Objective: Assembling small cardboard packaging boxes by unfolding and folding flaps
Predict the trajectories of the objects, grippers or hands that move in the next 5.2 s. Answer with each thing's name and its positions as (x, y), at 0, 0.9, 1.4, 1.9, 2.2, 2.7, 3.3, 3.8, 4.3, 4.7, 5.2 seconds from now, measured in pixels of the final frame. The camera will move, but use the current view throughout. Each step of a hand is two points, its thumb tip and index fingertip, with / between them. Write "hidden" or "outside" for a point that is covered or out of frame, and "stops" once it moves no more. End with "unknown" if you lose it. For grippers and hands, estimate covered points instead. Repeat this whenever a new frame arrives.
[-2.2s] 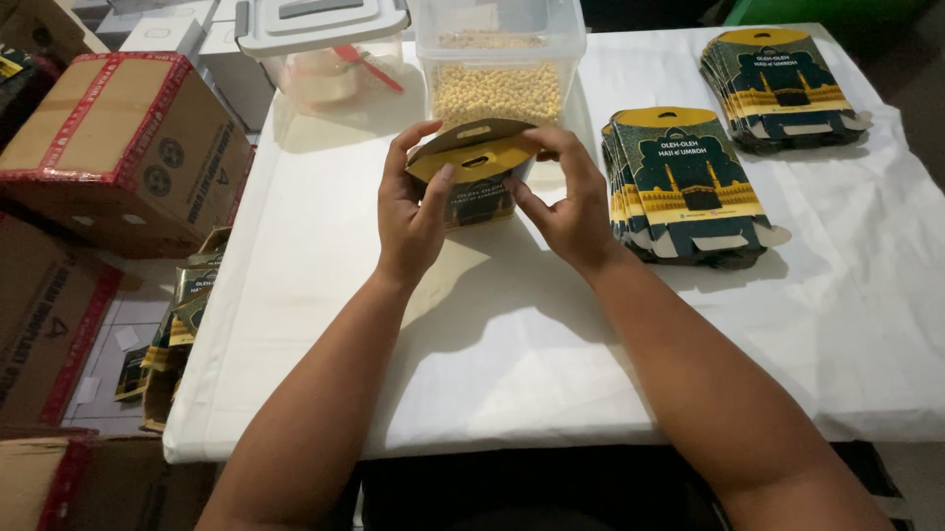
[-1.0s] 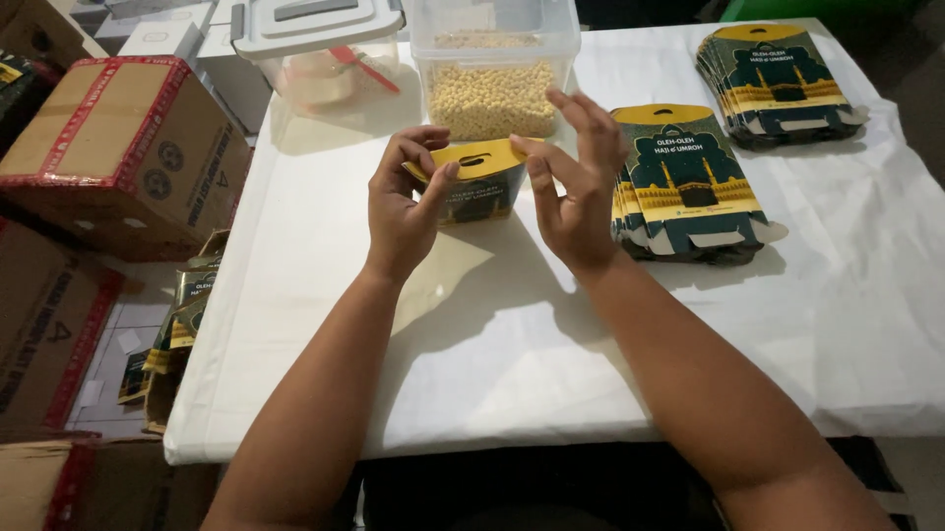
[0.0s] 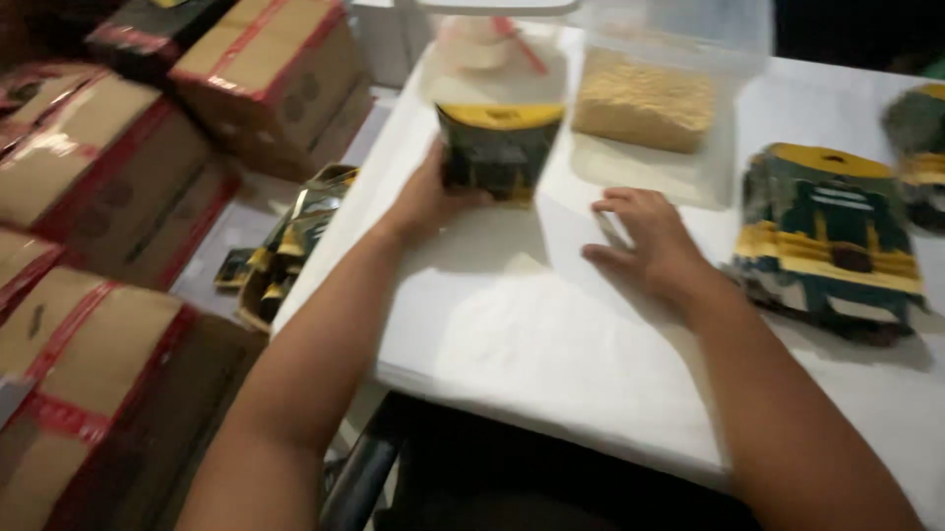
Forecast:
green and yellow packaging box: (839, 236) (839, 236) (839, 236) (824, 226) (889, 200) (622, 177) (639, 155) (624, 154) (635, 180) (631, 180) (645, 166)
left hand: (504, 197)/(456, 121) (469, 110)/(454, 84) (588, 206)/(588, 171) (593, 207)/(589, 174) (590, 207)/(586, 175) (538, 119)/(593, 155) (615, 177)/(608, 117) (629, 209)/(586, 96) (624, 200)/(625, 133) (607, 175)/(605, 145) (646, 229)/(668, 174)
right hand: (586, 253)/(597, 210) (591, 247)/(594, 208) (607, 220)/(619, 198) (779, 234)/(841, 226) (894, 214)/(889, 210) (681, 168)/(694, 178) (676, 178)/(698, 126) (675, 188)/(753, 122) (666, 192)/(676, 161) (697, 200)/(704, 151) (654, 221)/(699, 175)

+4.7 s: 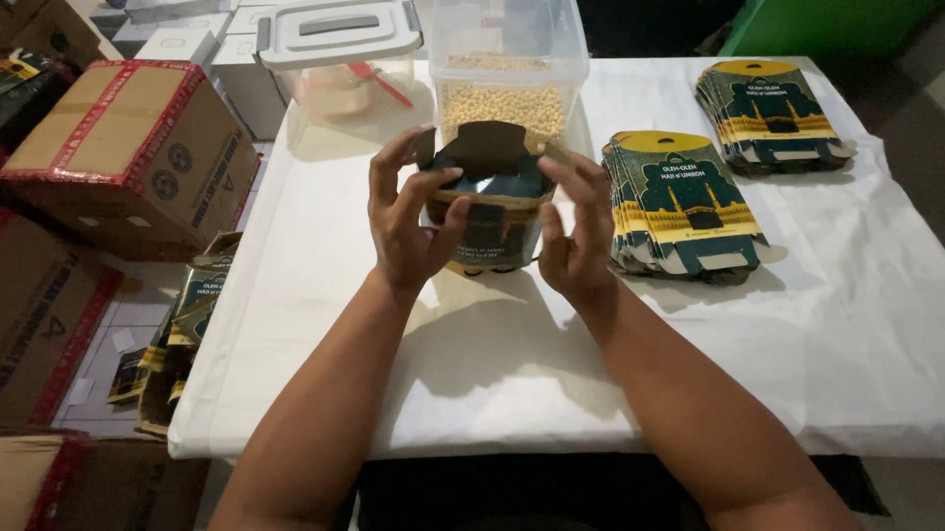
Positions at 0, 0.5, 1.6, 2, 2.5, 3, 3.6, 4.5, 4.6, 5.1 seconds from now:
green and yellow packaging box: (492, 199) (497, 186) (502, 184) (494, 183) (517, 175) (513, 175) (501, 181) (492, 169) (494, 170) (519, 184)
left hand: (467, 201)/(458, 173) (511, 243)/(517, 189) (503, 222)/(484, 208) (463, 220)/(433, 138) (471, 201)/(464, 145) (521, 238)/(499, 183) (498, 221)/(484, 191) (493, 207)/(465, 163) (480, 197)/(456, 160) (493, 207)/(493, 180)
right hand: (550, 205)/(542, 162) (516, 234)/(538, 186) (495, 219)/(514, 204) (475, 259)/(525, 200) (543, 186)/(561, 162) (522, 220)/(518, 186) (511, 214)/(535, 196) (496, 252)/(484, 183) (507, 235)/(510, 177) (512, 200)/(531, 193)

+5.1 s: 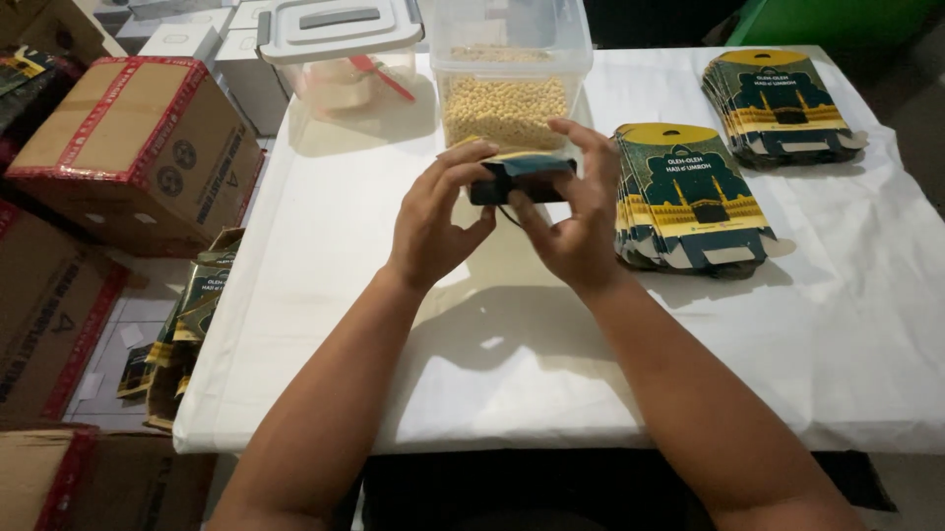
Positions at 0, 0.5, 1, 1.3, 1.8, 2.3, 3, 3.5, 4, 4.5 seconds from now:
green and yellow packaging box: (520, 178) (522, 180) (509, 178) (492, 185) (492, 184) (483, 177) (485, 160) (510, 189) (504, 181) (510, 163)
left hand: (494, 202)/(493, 174) (518, 210)/(503, 179) (488, 198)/(499, 179) (496, 204)/(498, 184) (502, 210)/(507, 186) (496, 189)/(483, 164) (474, 181)/(431, 132) (528, 240)/(508, 190) (521, 223)/(487, 186) (515, 226)/(507, 156)
right hand: (512, 194)/(532, 187) (518, 183)/(527, 188) (533, 179)/(517, 157) (516, 204)/(501, 161) (510, 187)/(513, 175) (502, 196)/(507, 163) (504, 222)/(516, 167) (515, 199)/(536, 135) (518, 192)/(530, 135) (495, 200)/(539, 127)

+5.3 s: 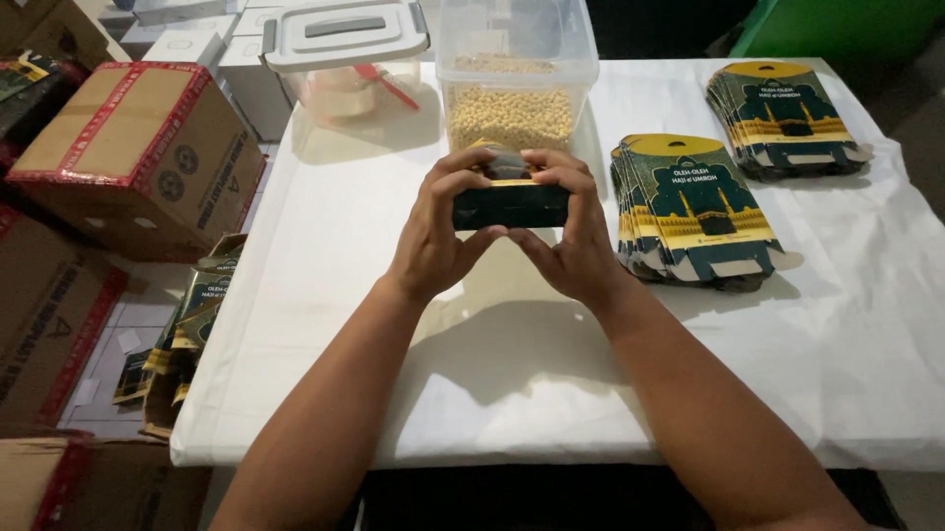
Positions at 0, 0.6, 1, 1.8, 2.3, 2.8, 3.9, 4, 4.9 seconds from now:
green and yellow packaging box: (509, 193) (506, 145) (513, 142) (485, 184) (497, 198) (494, 195) (491, 198) (493, 198) (487, 208)
left hand: (512, 228)/(485, 181) (465, 179)/(425, 134) (476, 180)/(401, 130) (514, 227)/(450, 130) (512, 238)/(487, 144) (465, 201)/(458, 132) (448, 180)/(449, 154) (467, 187)/(452, 169) (497, 200)/(471, 203)
right hand: (507, 228)/(536, 177) (529, 182)/(606, 134) (556, 174)/(598, 130) (539, 184)/(536, 170) (535, 206)/(520, 198) (543, 189)/(537, 172) (520, 198)/(548, 155) (520, 198)/(543, 158) (483, 225)/(479, 176)

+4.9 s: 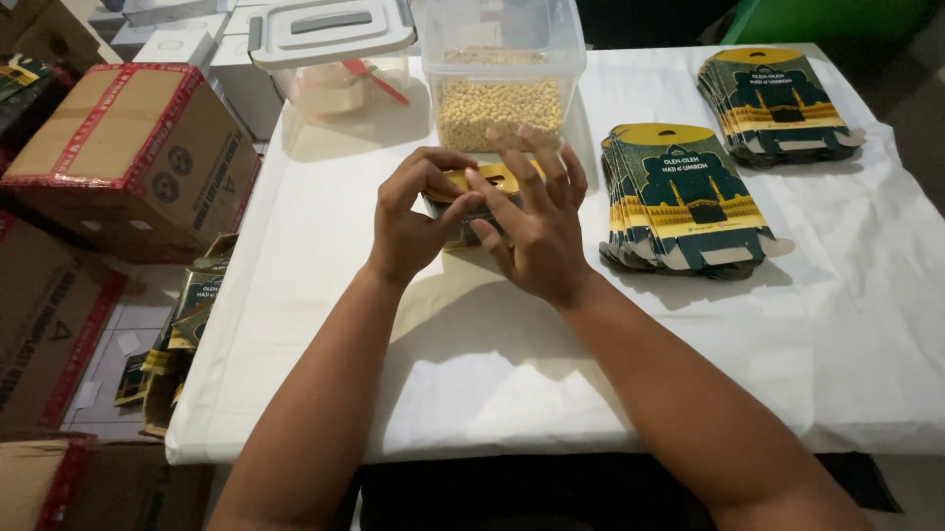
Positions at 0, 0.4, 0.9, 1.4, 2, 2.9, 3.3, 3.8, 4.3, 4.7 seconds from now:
green and yellow packaging box: (475, 202) (484, 204) (489, 201) (243, 184) hidden hidden hidden hidden hidden hidden
green and yellow packaging box: (692, 195) (692, 195) (692, 195) (692, 195) (692, 195) (692, 195) (685, 198) (695, 97) (467, 151) (505, 178)
left hand: (485, 193)/(459, 197) (450, 170)/(451, 199) (449, 168)/(467, 159) (264, 224)/(255, 232) (216, 248)/(194, 224) (489, 223)/(493, 197) (493, 227)/(497, 202) (492, 228)/(493, 201) (428, 170)/(432, 149) (506, 213)/(485, 160)
right hand: (472, 219)/(467, 170) (523, 178)/(528, 179) (542, 184)/(519, 153) (474, 246)/(458, 245) (470, 251)/(459, 245) (595, 190)/(604, 185) (647, 217)/(690, 197) (752, 105)/(749, 82) (557, 140)/(555, 99) (535, 175)/(524, 139)

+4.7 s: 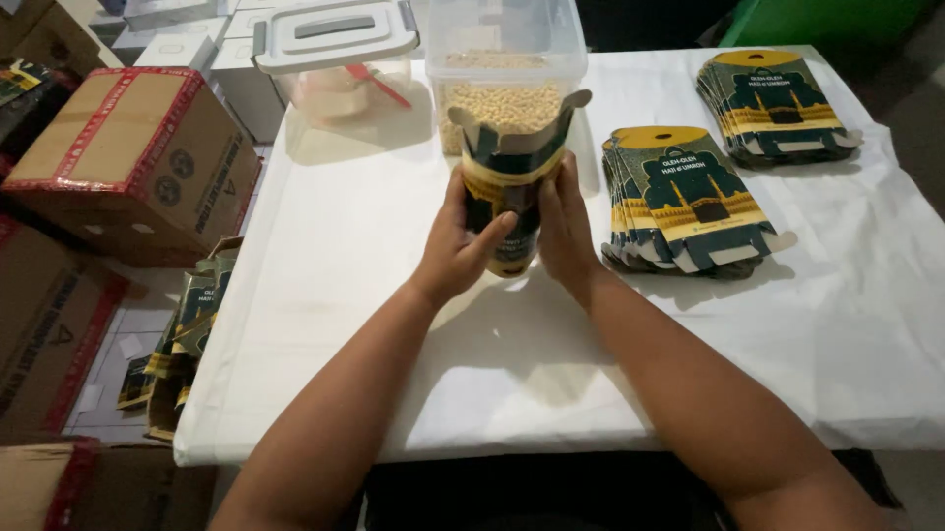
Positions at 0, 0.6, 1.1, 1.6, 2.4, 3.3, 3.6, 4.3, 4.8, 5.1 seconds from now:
green and yellow packaging box: (511, 180) (506, 180) (507, 184) (501, 195) (490, 183) (501, 185) (497, 184) (525, 168) (509, 177) (505, 179)
left hand: (514, 215)/(494, 164) (537, 242)/(480, 137) (524, 219)/(444, 129) (480, 197)/(477, 178) (504, 230)/(510, 178) (503, 226)/(497, 210) (509, 228)/(493, 208) (516, 219)/(505, 178) (518, 225)/(517, 193) (512, 221)/(511, 199)
right hand: (543, 178)/(531, 142) (526, 222)/(511, 147) (531, 199)/(552, 153) (553, 195)/(555, 145) (521, 225)/(539, 175) (506, 213)/(503, 205) (516, 223)/(517, 200) (547, 180)/(542, 168) (526, 209)/(531, 203) (516, 213)/(549, 190)

